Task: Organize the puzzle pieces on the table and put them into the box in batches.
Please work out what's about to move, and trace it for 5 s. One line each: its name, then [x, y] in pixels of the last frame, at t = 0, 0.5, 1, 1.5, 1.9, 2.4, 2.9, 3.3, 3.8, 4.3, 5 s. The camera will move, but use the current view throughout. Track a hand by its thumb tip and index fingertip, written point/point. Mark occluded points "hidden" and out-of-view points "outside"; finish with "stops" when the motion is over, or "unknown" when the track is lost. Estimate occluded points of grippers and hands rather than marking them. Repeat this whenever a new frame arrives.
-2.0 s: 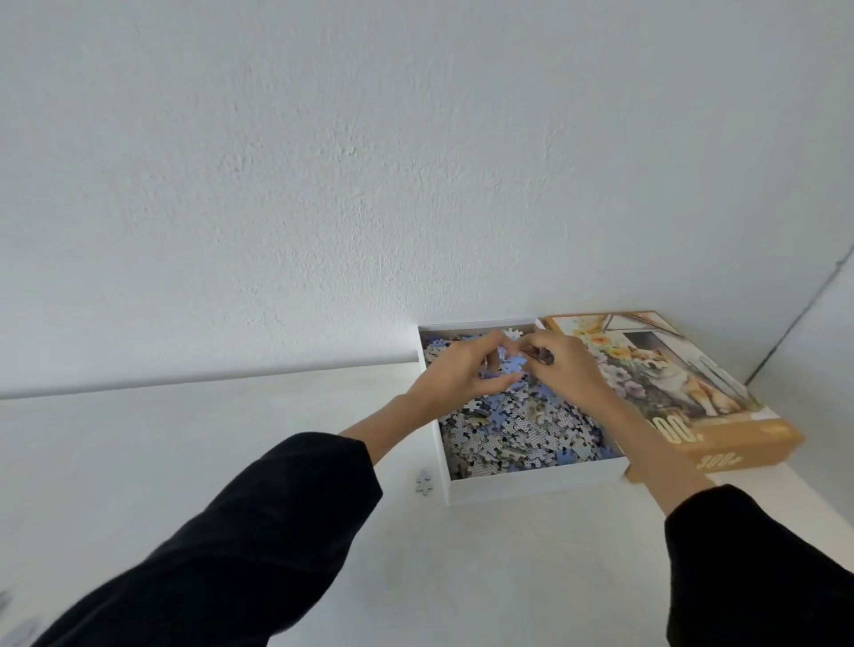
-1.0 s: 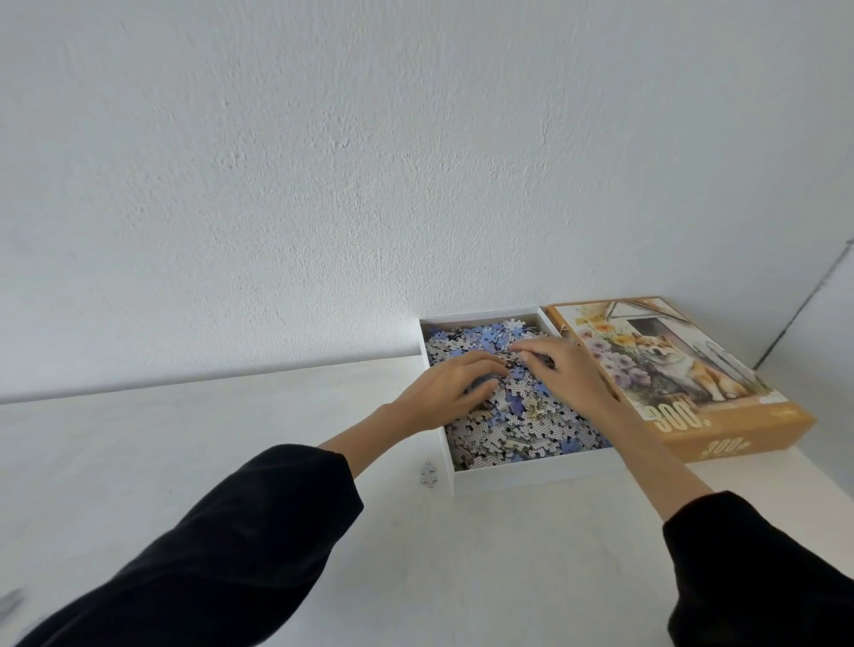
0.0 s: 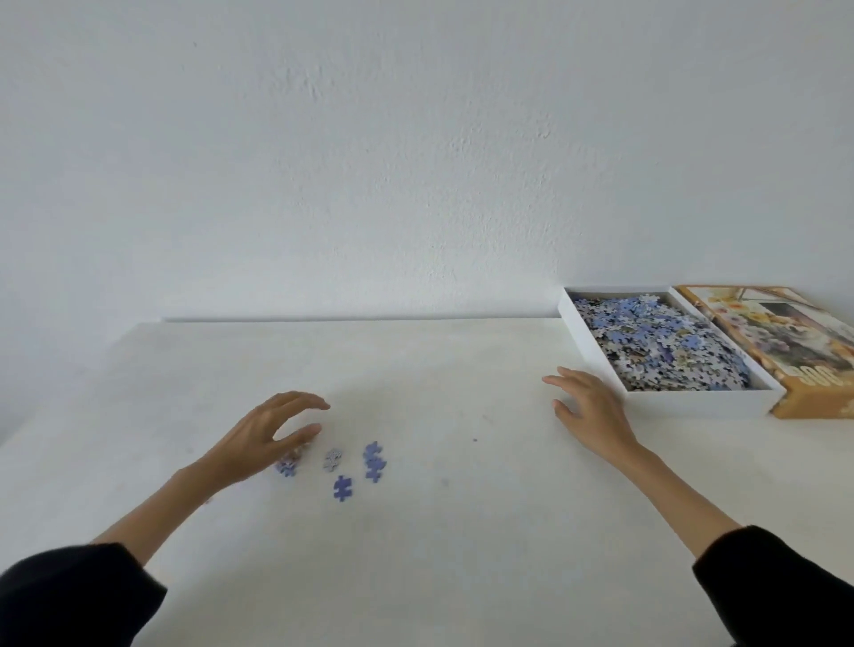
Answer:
bunch of puzzle pieces: [290, 462] [289, 453] [298, 450] [298, 455] [298, 464] [284, 465] [280, 468] [278, 467] [272, 477] [262, 475] [250, 456]
bunch of puzzle pieces: [371, 463] [371, 463] [371, 463] [362, 462] [329, 472] [330, 469] [341, 468] [354, 439] [379, 449] [360, 453] [361, 438]
left hand: [321, 423]/[332, 410] [279, 462]/[304, 429] [296, 449]/[311, 427] [261, 463]/[267, 418] [301, 472]/[316, 422] [264, 483]/[276, 448] [260, 488]/[272, 456] [259, 490]/[267, 457] [262, 501]/[270, 475] [263, 497]/[267, 479] [278, 466]/[281, 454]
right hand: [559, 403]/[545, 378] [513, 421]/[514, 395] [388, 455]/[375, 421] [372, 465]/[380, 424] [337, 461]/[339, 427] [319, 471]/[324, 445] [343, 469]/[348, 450] [356, 444]/[351, 420] [379, 416]/[380, 448] [327, 450]/[339, 430] [350, 440]/[347, 429]

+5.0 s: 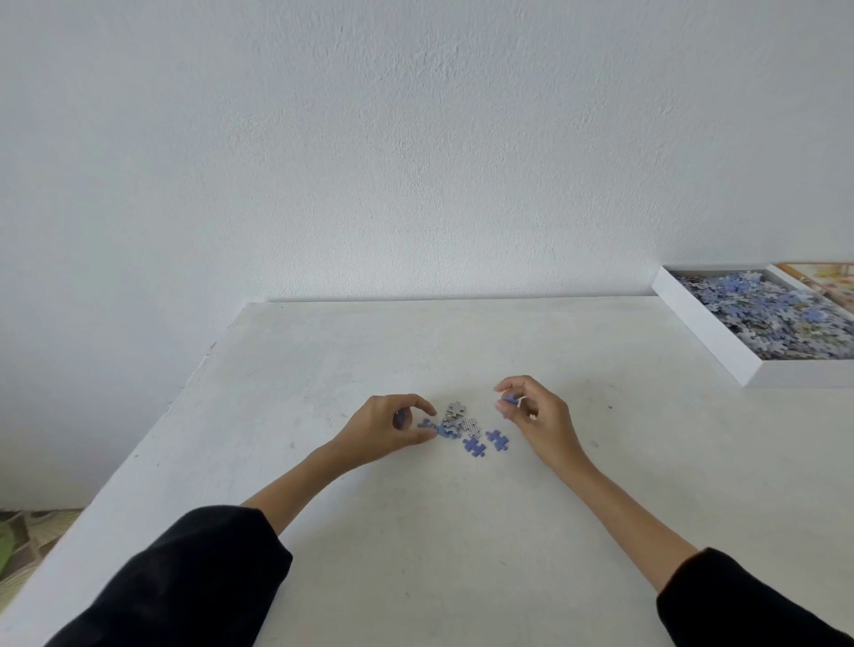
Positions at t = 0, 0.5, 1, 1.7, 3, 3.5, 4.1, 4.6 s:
bunch of puzzle pieces: [404, 419] [412, 416] [416, 419] [421, 414] [413, 413] [413, 418] [411, 415] [419, 415]
bunch of puzzle pieces: [515, 402] [533, 404] [528, 422] [539, 413] [502, 438] [494, 437] [497, 427] [538, 412]
left hand: [436, 428]/[434, 417] [434, 435]/[427, 423] [421, 422]/[423, 421] [456, 427]/[461, 413] [445, 407]/[444, 415] [446, 407]/[446, 422] [442, 405]/[445, 423] [460, 440]/[454, 410]
right hand: [499, 404]/[498, 394] [520, 405]/[511, 407] [493, 446]/[496, 426] [538, 405]/[519, 400] [463, 449]/[467, 429] [480, 437]/[487, 434] [486, 430]/[490, 435] [523, 372]/[528, 397]

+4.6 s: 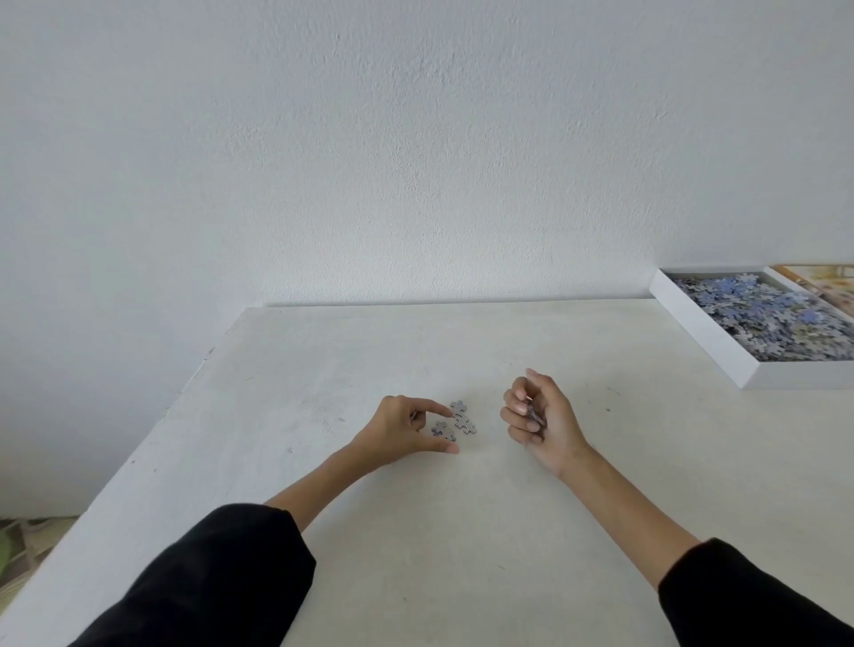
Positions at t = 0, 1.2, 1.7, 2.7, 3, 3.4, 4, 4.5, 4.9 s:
bunch of puzzle pieces: [416, 419] [426, 421] [431, 426] [424, 430] [431, 427] [439, 407] [497, 378] [673, 333] [778, 298]
bunch of puzzle pieces: [535, 415] [498, 407] [520, 412] [474, 405] [495, 400] [513, 394] [579, 376] [759, 313] [843, 291]
left hand: [457, 443]/[452, 414] [444, 418]/[446, 427] [454, 446]/[442, 433] [447, 438]/[427, 428] [447, 442]/[431, 438] [442, 397]/[463, 398] [517, 362]/[512, 395] [706, 329]/[692, 354] [799, 293]/[788, 316]
right hand: [521, 375]/[525, 399] [481, 400]/[477, 414] [498, 383]/[502, 402] [458, 413]/[474, 425] [478, 387]/[468, 408] [500, 368]/[489, 386] [563, 347]/[548, 355] [741, 283]/[734, 308] [836, 270]/[824, 298]

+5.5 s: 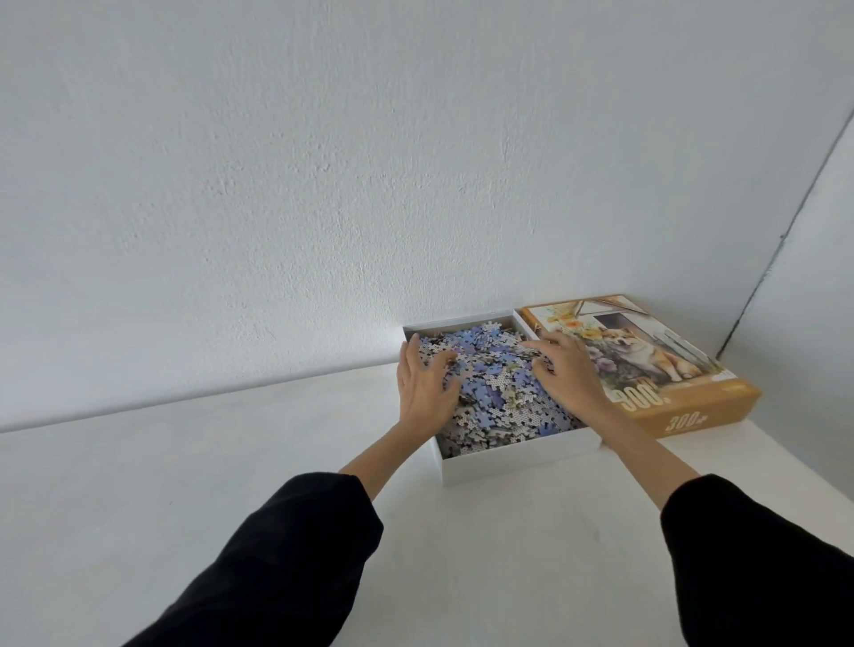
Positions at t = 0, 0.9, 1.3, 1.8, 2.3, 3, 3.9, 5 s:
white puzzle box tray: [496, 394] [484, 399] [465, 408] [369, 427] [181, 587] outside outside outside
left hand: [453, 374]/[453, 353] [408, 390]/[423, 361] [406, 388]/[418, 366] [295, 400]/[315, 370] [50, 567]/[97, 502] outside outside/[70, 636] outside
right hand: [536, 360]/[525, 344] [528, 369]/[512, 354] [494, 385]/[489, 362] [402, 410]/[402, 365] [192, 585]/[218, 496] outside outside/[113, 604] outside

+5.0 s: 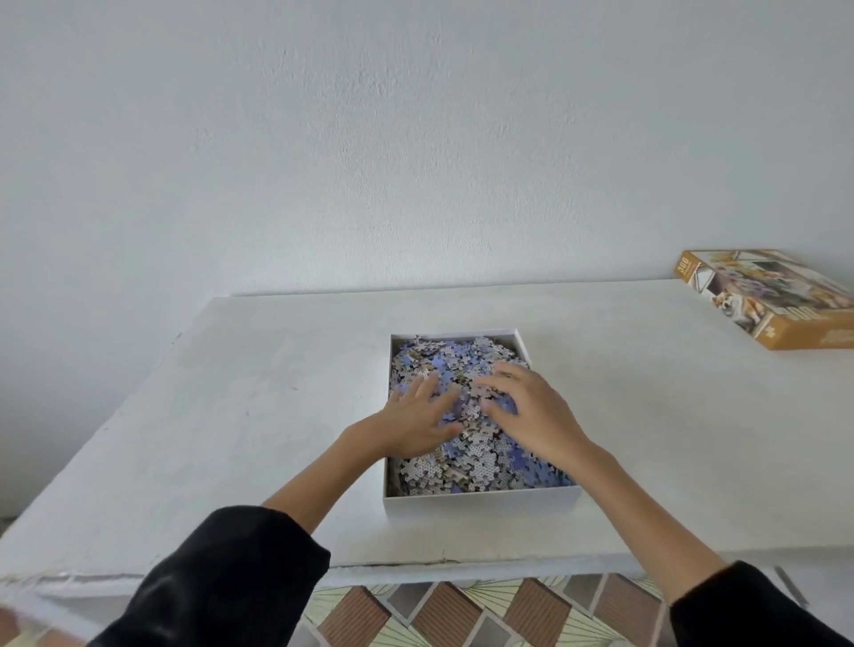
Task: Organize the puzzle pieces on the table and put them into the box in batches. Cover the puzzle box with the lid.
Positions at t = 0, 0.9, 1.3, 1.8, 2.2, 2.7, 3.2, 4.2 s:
orange puzzle box lid with dog picture: [771, 296] [771, 296] [771, 296] [771, 296] [771, 296] [785, 300] [780, 285] [532, 306]
left hand: [461, 423]/[460, 385] [448, 352]/[446, 331] [456, 333]/[459, 324] [610, 272]/[615, 265] [745, 267]/[734, 260] [764, 281]/[739, 269] [749, 267]/[737, 254] [480, 272]/[487, 273]
right hand: [478, 396]/[473, 366] [465, 357]/[472, 335] [505, 338]/[504, 321] [689, 297]/[682, 280] [799, 268]/[795, 252] [816, 289]/[822, 277] [815, 272]/[818, 258] [566, 286]/[574, 269]

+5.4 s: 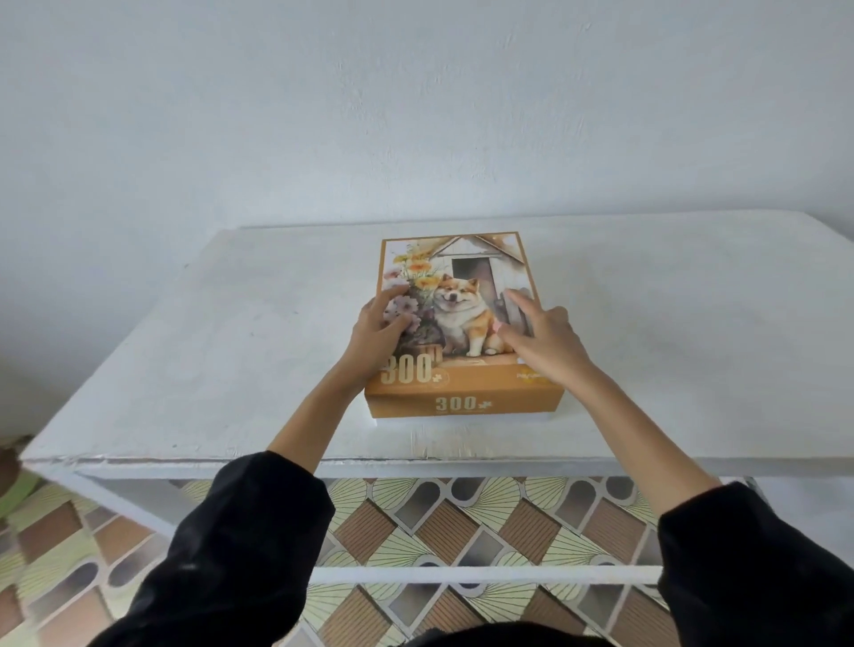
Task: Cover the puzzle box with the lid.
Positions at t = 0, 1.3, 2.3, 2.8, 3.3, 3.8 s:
orange puzzle box lid with dog picture: [459, 320] [459, 339] [456, 271] [453, 245] stops
left hand: [407, 308]/[408, 284] [435, 312]/[427, 286] [439, 277]/[442, 263] [438, 248]/[442, 234] [441, 239]/[443, 225] [440, 239]/[443, 226]
right hand: [497, 318]/[500, 287] [486, 314]/[498, 284] [489, 273]/[485, 257] [484, 245]/[479, 232] [483, 238]/[478, 224] [488, 236]/[482, 225]

